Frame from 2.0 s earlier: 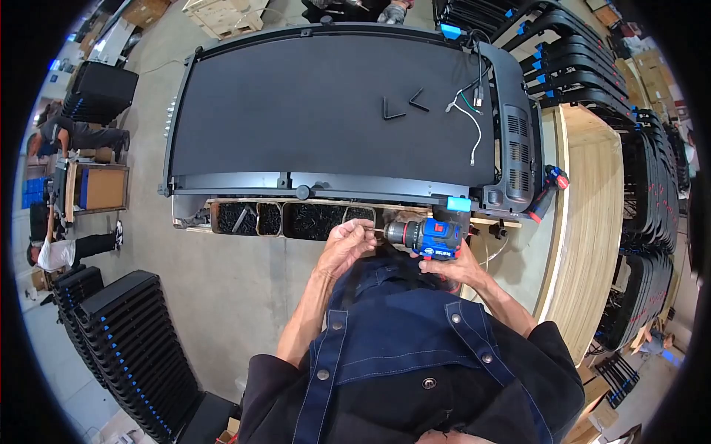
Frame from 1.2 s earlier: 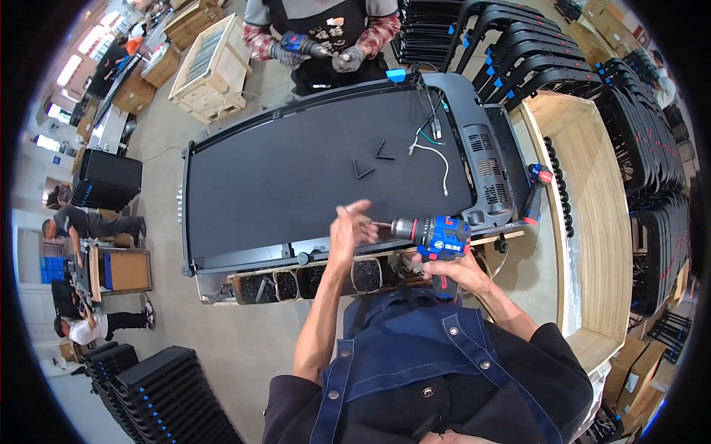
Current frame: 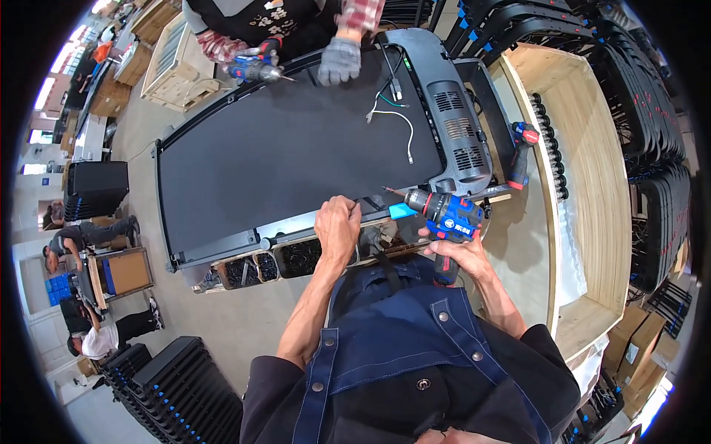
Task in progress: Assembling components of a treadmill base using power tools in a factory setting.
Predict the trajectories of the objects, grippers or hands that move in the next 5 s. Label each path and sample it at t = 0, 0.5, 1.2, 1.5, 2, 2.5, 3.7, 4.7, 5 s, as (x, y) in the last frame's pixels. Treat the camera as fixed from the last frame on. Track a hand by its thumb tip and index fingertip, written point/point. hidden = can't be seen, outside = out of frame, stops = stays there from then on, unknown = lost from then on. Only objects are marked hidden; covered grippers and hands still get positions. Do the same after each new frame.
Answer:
blue and red cordless drill: (449, 214) (445, 209) (417, 197) (407, 203) (398, 198) (434, 243) (419, 243) (424, 210) (419, 204)
black L-shaped bracket: (362, 201) (374, 197) stops
left hand: (356, 206)/(350, 207) (370, 195)/(367, 188) (373, 194)/(369, 187) (376, 196)/(372, 189) (371, 212)/(369, 200) (353, 258)/(350, 252) (348, 242)/(358, 240) (389, 218)/(406, 221) (385, 215)/(403, 218)
right hand: (435, 244)/(434, 212) (444, 240)/(440, 219) (428, 218)/(435, 204) (426, 211)/(425, 197) (426, 204)/(413, 188) (444, 262)/(446, 244) (417, 271)/(411, 244) (440, 234)/(438, 214) (438, 226)/(434, 206)

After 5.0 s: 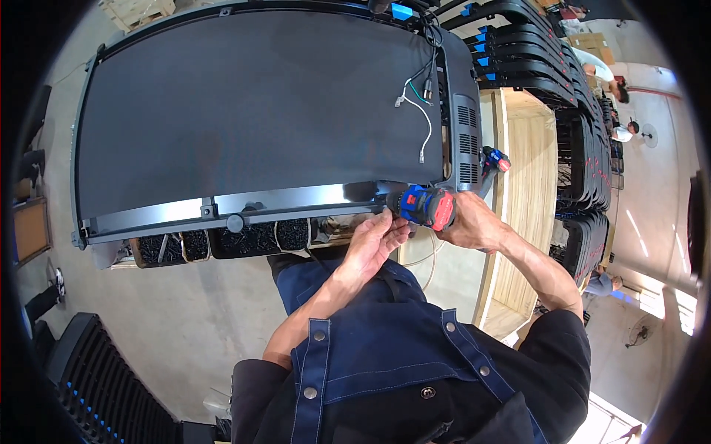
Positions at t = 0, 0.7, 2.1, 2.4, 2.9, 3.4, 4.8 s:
blue and red cordless drill: (424, 206) (436, 218) (427, 203) (428, 199) (429, 201) (428, 199) (462, 220)
left hand: (382, 209)/(398, 215) (367, 232)/(368, 223) (397, 222)/(395, 220) (392, 210)/(398, 222) (394, 207)/(401, 222) (394, 206)/(401, 223) (364, 199)/(365, 192)
right hand: (443, 232)/(439, 212) (457, 232)/(442, 200) (432, 225)/(435, 195) (430, 224)/(433, 195) (427, 226)/(435, 200) (430, 224)/(436, 201) (454, 251)/(457, 224)

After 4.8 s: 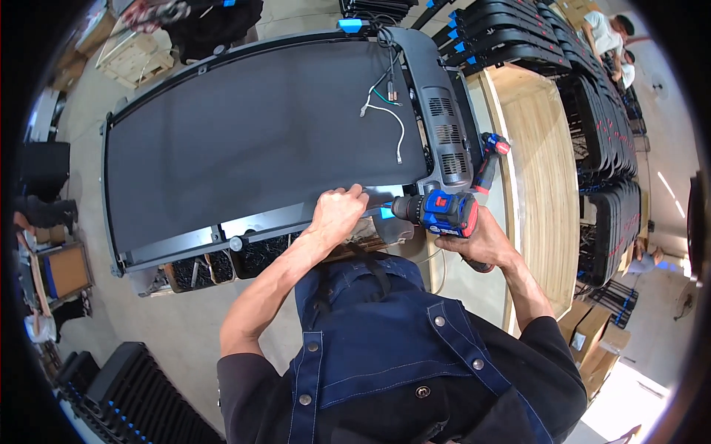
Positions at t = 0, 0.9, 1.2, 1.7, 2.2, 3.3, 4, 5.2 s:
blue and red cordless drill: (444, 212) (443, 215) (438, 211) (423, 209) (403, 195) (401, 210) stops
left hand: (355, 208)/(356, 202) (345, 209)/(348, 202) (346, 209)/(351, 203) (315, 187)/(316, 179) (348, 226)/(344, 216) (369, 221)/(362, 204) (369, 221)/(363, 205) (364, 219)/(358, 205)
right hand: (439, 245)/(441, 217) (437, 246)/(440, 224) (432, 243)/(436, 221) (428, 237)/(430, 212) (419, 219)/(412, 194) (415, 226)/(403, 190) (414, 227)/(403, 193) (417, 224)/(410, 199)

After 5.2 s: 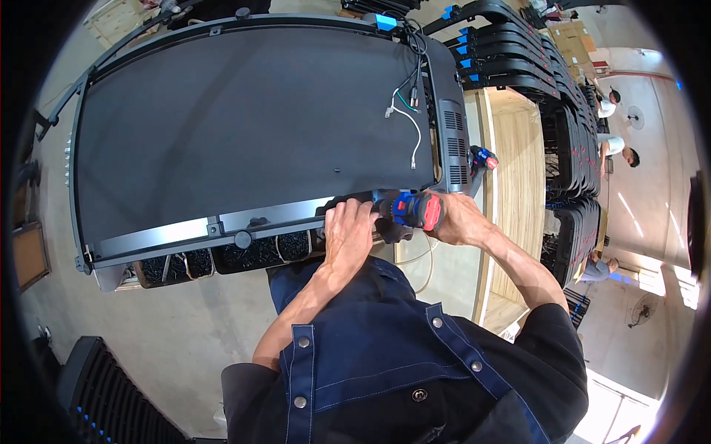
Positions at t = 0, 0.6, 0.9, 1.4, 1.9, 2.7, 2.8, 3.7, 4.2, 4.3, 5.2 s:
blue and red cordless drill: (414, 210) (418, 209) (417, 211) (409, 216) (419, 212) (446, 215) (445, 219) (443, 209) stops
black L-shaped bracket: (377, 196) (377, 196) (377, 196) (377, 196) (377, 198) (375, 198) (372, 201) (347, 195) (291, 173) (289, 167) (373, 170)
left hand: (374, 219)/(370, 204) (371, 217)/(371, 207) (372, 217)/(372, 206) (370, 217)/(371, 207) (366, 207)/(368, 198) (363, 202)/(368, 195) (358, 204)/(365, 196) (328, 193)/(324, 193) (284, 169)/(277, 173) (274, 159)/(264, 162) (367, 164)/(368, 155)
right hand: (429, 228)/(423, 204) (431, 226)/(427, 204) (432, 226)/(425, 203) (444, 219)/(419, 198) (446, 219)/(423, 193) (442, 237)/(444, 221) (440, 239)/(443, 223) (434, 230)/(434, 213) (430, 231)/(434, 220) (428, 234)/(428, 219) (425, 237)/(430, 218)

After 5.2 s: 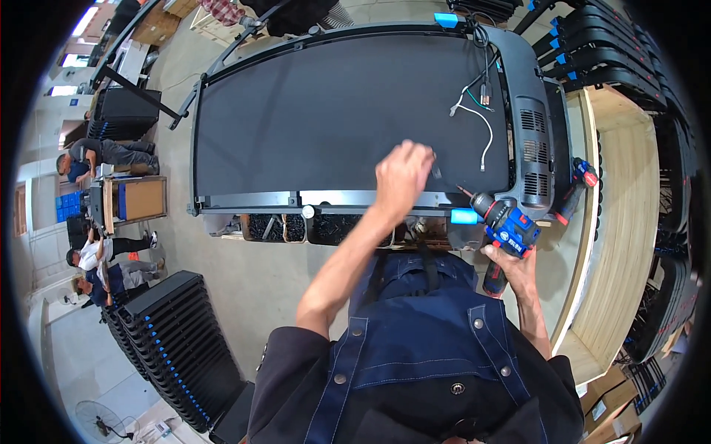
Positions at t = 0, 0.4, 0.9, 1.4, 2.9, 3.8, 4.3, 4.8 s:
blue and red cordless drill: (508, 225) (488, 242) (467, 253) (478, 249) (531, 257) (520, 252) (505, 242) (493, 228)
black L-shaped bracket: (434, 169) (429, 153) (429, 153) (429, 153) (409, 208) (434, 196) stops
small black screw: hidden hidden hidden (417, 195) (487, 196) (469, 196) (450, 200) hidden
left hand: (430, 162)/(428, 153) (393, 165)/(386, 155) (393, 175)/(391, 170) (410, 191)/(419, 196) (403, 205)/(398, 201) (426, 198)/(428, 193) (432, 192)/(435, 184) (432, 190)/(437, 185)
right hand: (486, 248)/(499, 229) (465, 262)/(480, 242) (438, 267)/(455, 255) (448, 269)/(464, 246) (501, 272)/(514, 247) (494, 268)/(502, 245) (488, 265)/(498, 245) (488, 252)/(495, 232)

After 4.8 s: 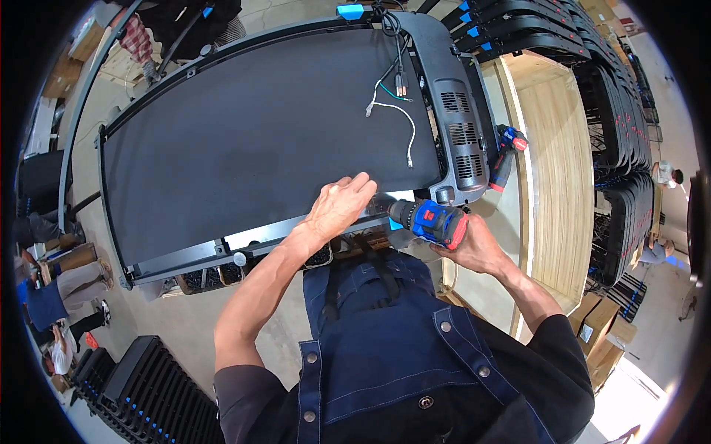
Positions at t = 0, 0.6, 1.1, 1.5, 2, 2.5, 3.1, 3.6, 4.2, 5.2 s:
blue and red cordless drill: (434, 222) (425, 211) (421, 216) (407, 229) (406, 230) (404, 236) (400, 225) (412, 218) (443, 213) (446, 241)
left hand: (360, 198)/(364, 193) (359, 201)/(365, 193) (361, 201)/(365, 194) (367, 202)/(368, 196) (370, 207)/(371, 200) (367, 205)/(369, 198) (368, 201)/(367, 195) (370, 199)/(368, 192) (360, 205)/(365, 187) (357, 222)/(376, 225)
right hand: (436, 247)/(437, 225) (434, 236)/(437, 220) (434, 235)/(431, 215) (433, 230)/(420, 208) (426, 230)/(419, 208) (430, 229)/(414, 207) (434, 222)/(406, 184) (439, 219)/(420, 191) (445, 236)/(441, 205) (440, 271)/(442, 244)

